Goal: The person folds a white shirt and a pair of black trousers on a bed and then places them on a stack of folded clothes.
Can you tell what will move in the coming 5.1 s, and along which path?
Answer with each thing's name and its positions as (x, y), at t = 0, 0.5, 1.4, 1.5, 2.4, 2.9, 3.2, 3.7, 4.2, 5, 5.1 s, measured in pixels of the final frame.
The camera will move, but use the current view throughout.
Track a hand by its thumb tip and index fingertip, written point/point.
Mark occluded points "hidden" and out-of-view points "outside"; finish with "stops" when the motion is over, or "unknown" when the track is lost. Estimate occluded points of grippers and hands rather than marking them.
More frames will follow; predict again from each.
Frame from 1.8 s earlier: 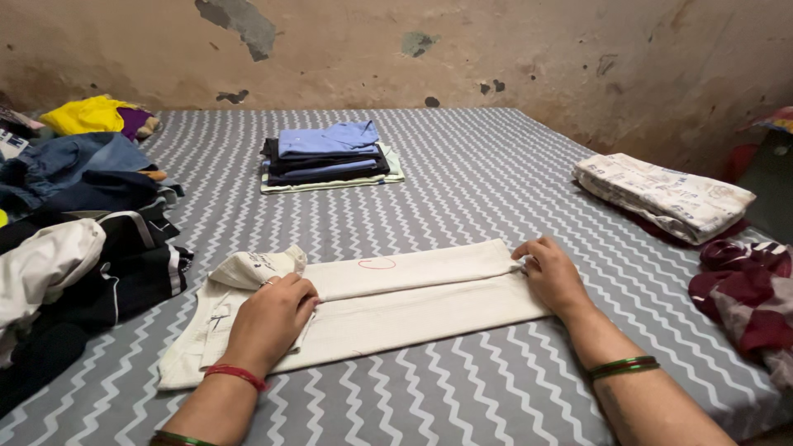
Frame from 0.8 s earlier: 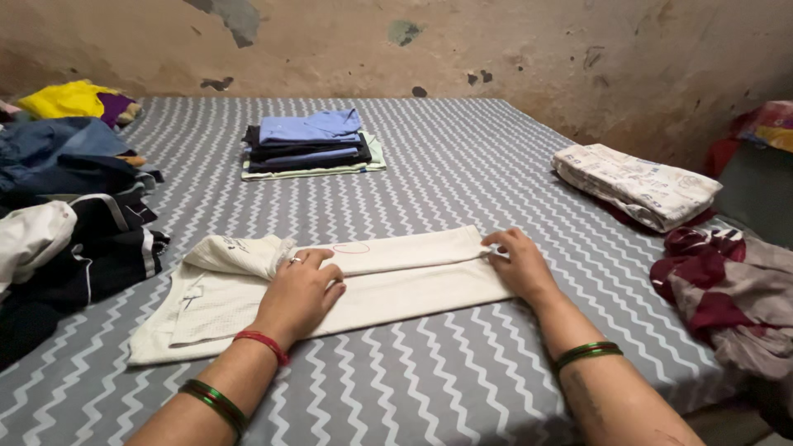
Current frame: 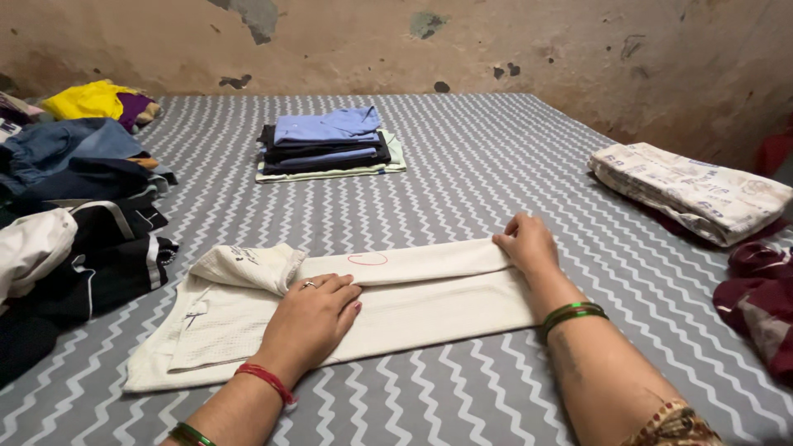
white printed T-shirt: (362, 306) (364, 304) (358, 313) (360, 312) (373, 309) (372, 308) (379, 306) (383, 304) (387, 302) (358, 303) (363, 304)
left hand: (357, 307)/(356, 294) (358, 312)/(349, 304) (185, 264)/(207, 273) (205, 271)/(202, 267) (207, 276)/(227, 285) (221, 286)/(225, 298) (206, 280)/(211, 267) (223, 303)/(223, 296) (226, 311)/(249, 290) (236, 298)/(238, 306) (274, 292)/(259, 286)
right hand: (498, 240)/(509, 233) (481, 258)/(475, 253) (285, 297)/(278, 297) (296, 287)/(287, 284) (275, 342)/(262, 325) (270, 299)/(273, 305) (285, 262)/(284, 246) (295, 282)/(285, 269) (292, 290)/(284, 276) (497, 262)/(499, 249) (500, 259)/(506, 246)

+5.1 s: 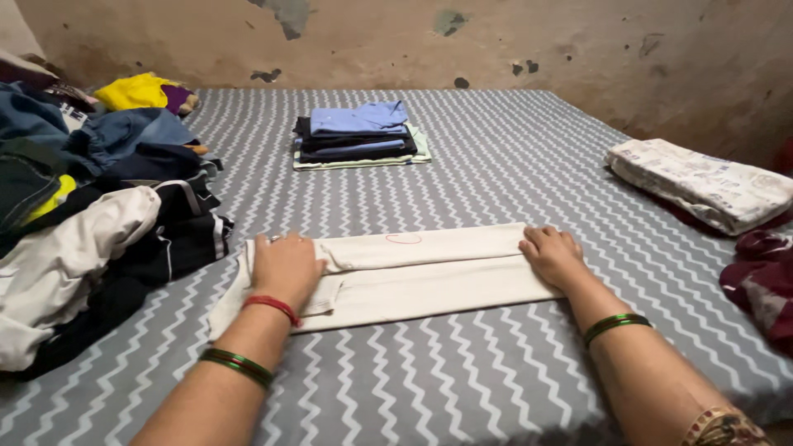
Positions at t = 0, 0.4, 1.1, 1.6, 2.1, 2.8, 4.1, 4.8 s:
white printed T-shirt: (396, 276) (398, 274) (395, 271) (395, 273) (374, 267) (314, 282) (310, 280) (326, 278)
left hand: (322, 260)/(308, 255) (460, 273)/(433, 242) (461, 275)/(438, 246) (462, 279)/(439, 250) (372, 236)/(365, 218) (236, 257)/(239, 257) (232, 327)/(231, 318) (321, 273)/(306, 248)
right hand: (522, 241)/(528, 230) (522, 231)/(547, 245) (525, 240)/(532, 243) (528, 239)/(532, 239) (404, 159)/(408, 157) (280, 221)/(289, 216) (386, 317)/(383, 298) (332, 265)/(345, 236)

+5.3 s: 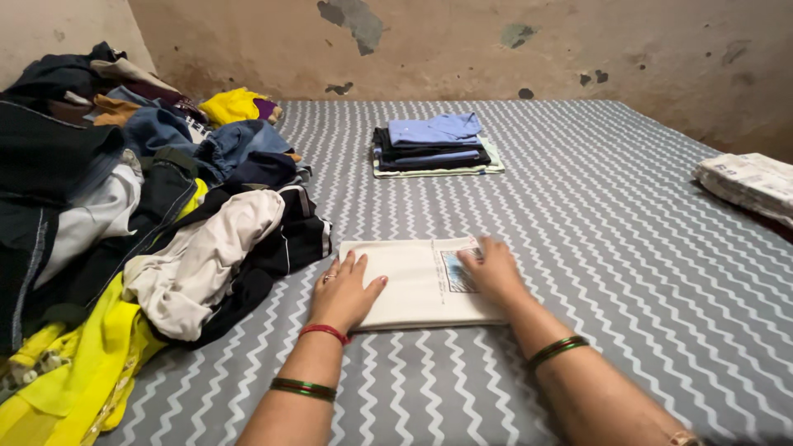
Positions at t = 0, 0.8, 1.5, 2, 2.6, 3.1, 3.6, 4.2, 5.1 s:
white printed T-shirt: (419, 282) (468, 225) (443, 303) (424, 314) (427, 313) (449, 204) (472, 146) (435, 125) (438, 122)
left hand: (383, 280)/(362, 255) (437, 274)/(421, 255) (337, 270)/(344, 266) (358, 323)/(346, 287) (357, 327)/(341, 287) (387, 220)/(380, 188) (430, 174)/(424, 151) (400, 147)/(398, 131) (401, 205)/(388, 195)
right hand: (461, 256)/(482, 242) (483, 168)/(476, 167) (350, 295)/(353, 286) (476, 275)/(494, 279) (468, 289)/(458, 252) (495, 204)/(481, 180) (510, 155)/(501, 141) (472, 135)/(464, 124) (452, 190)/(452, 191)

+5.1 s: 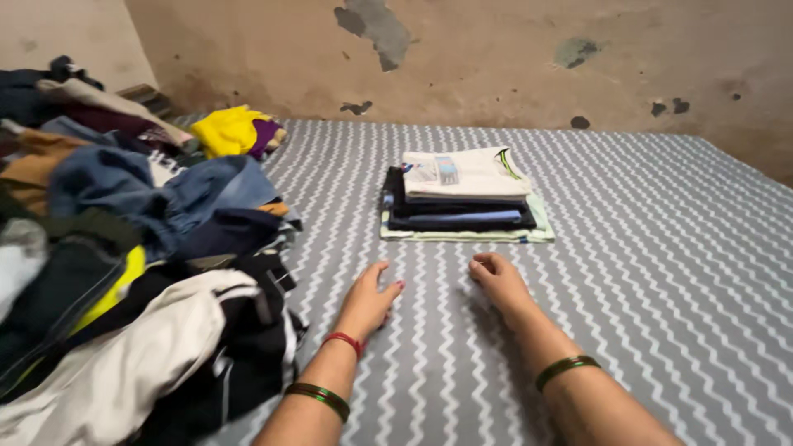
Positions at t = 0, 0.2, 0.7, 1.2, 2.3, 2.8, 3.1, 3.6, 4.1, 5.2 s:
black trousers with white stripes: (254, 341) (254, 341) (254, 341) (254, 341) (310, 316) (337, 370) (377, 388) (449, 337) (480, 385) outside
left hand: (401, 285)/(386, 265) (389, 317)/(376, 294) (319, 418)/(323, 396) outside outside/(10, 438) outside/(22, 427) outside/(41, 434) outside/(68, 419) outside outside
right hand: (474, 263)/(474, 260) (453, 303)/(450, 296) (422, 411)/(422, 392) outside/(421, 428) (395, 327)/(398, 340) (505, 393)/(507, 336) outside/(220, 379) (498, 346)/(507, 330) (558, 406)/(575, 385) outside/(437, 429)

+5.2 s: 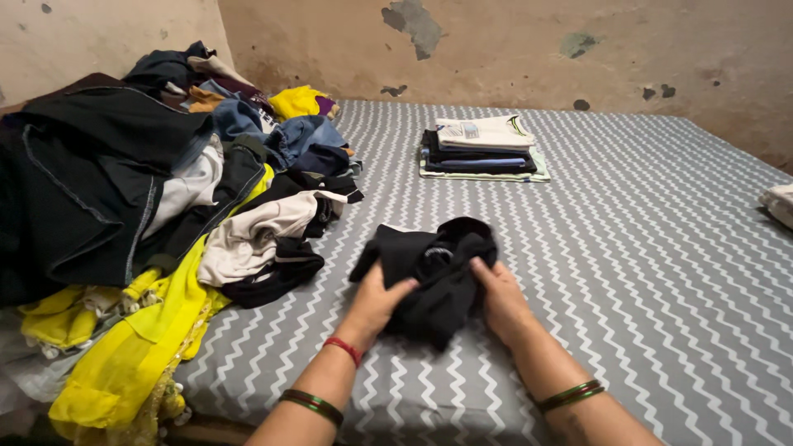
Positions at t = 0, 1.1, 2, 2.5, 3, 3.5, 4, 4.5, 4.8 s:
black trousers with white stripes: (431, 279) (405, 251) (398, 317) (405, 332) (399, 330) (391, 330) (402, 324) (387, 311) (379, 302)
left hand: (413, 282)/(406, 253) (391, 289)/(382, 264) (365, 296)/(346, 283) (370, 319)/(391, 304) (368, 317)/(379, 297) (347, 318)/(350, 314) (370, 332)/(361, 304) (330, 283)/(332, 272) (305, 289)/(309, 281)
right hand: (475, 263)/(466, 257) (495, 261)/(515, 242) (448, 292)/(451, 282) (468, 283)/(468, 271) (441, 288)/(432, 277) (450, 286)/(449, 275) (483, 266)/(492, 251) (471, 288)/(456, 260) (473, 269)/(445, 253)

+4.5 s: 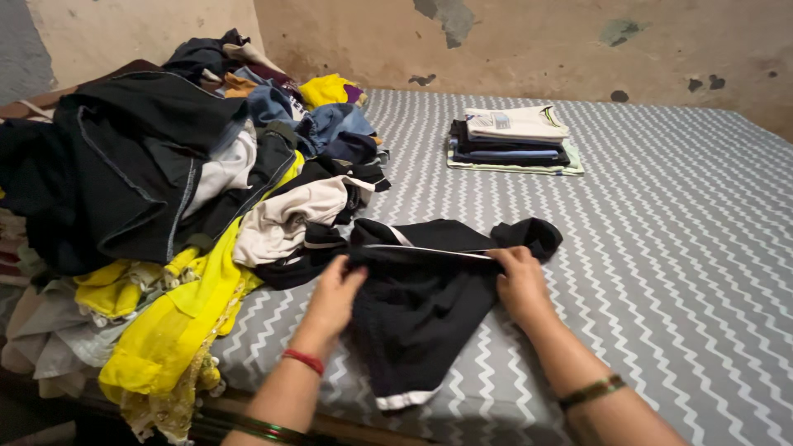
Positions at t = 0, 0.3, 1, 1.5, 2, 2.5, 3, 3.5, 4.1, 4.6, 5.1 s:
black trousers with white stripes: (428, 291) (418, 283) (453, 247) (465, 292) (461, 297) (464, 298) (399, 305) (367, 276) stops
crumpled cream garment: (290, 218) (290, 218) (290, 218) (290, 218) (290, 218) (290, 218) (290, 218) (290, 218) (307, 194) (374, 196) (446, 203)
black garment: (297, 263) (297, 263) (297, 263) (297, 263) (297, 263) (297, 263) (297, 263) (368, 231) (436, 207) (495, 219) (538, 221)
left hand: (368, 264)/(370, 253) (343, 269)/(346, 262) (360, 263)/(356, 265) (424, 241)/(424, 237) (444, 273)/(432, 267) (446, 279)/(432, 266) (377, 259)/(367, 269) (346, 246)/(332, 213) (345, 224)/(346, 181) (348, 255)/(345, 236) (428, 222)/(432, 187)
right hand: (504, 277)/(491, 249) (507, 260)/(478, 242) (530, 276)/(536, 264) (471, 244)/(463, 245) (471, 274)/(470, 277) (488, 257)/(493, 248) (407, 251)/(418, 255) (418, 221)/(416, 225) (476, 210)/(486, 187) (520, 219)/(515, 219) (495, 236)/(512, 206)

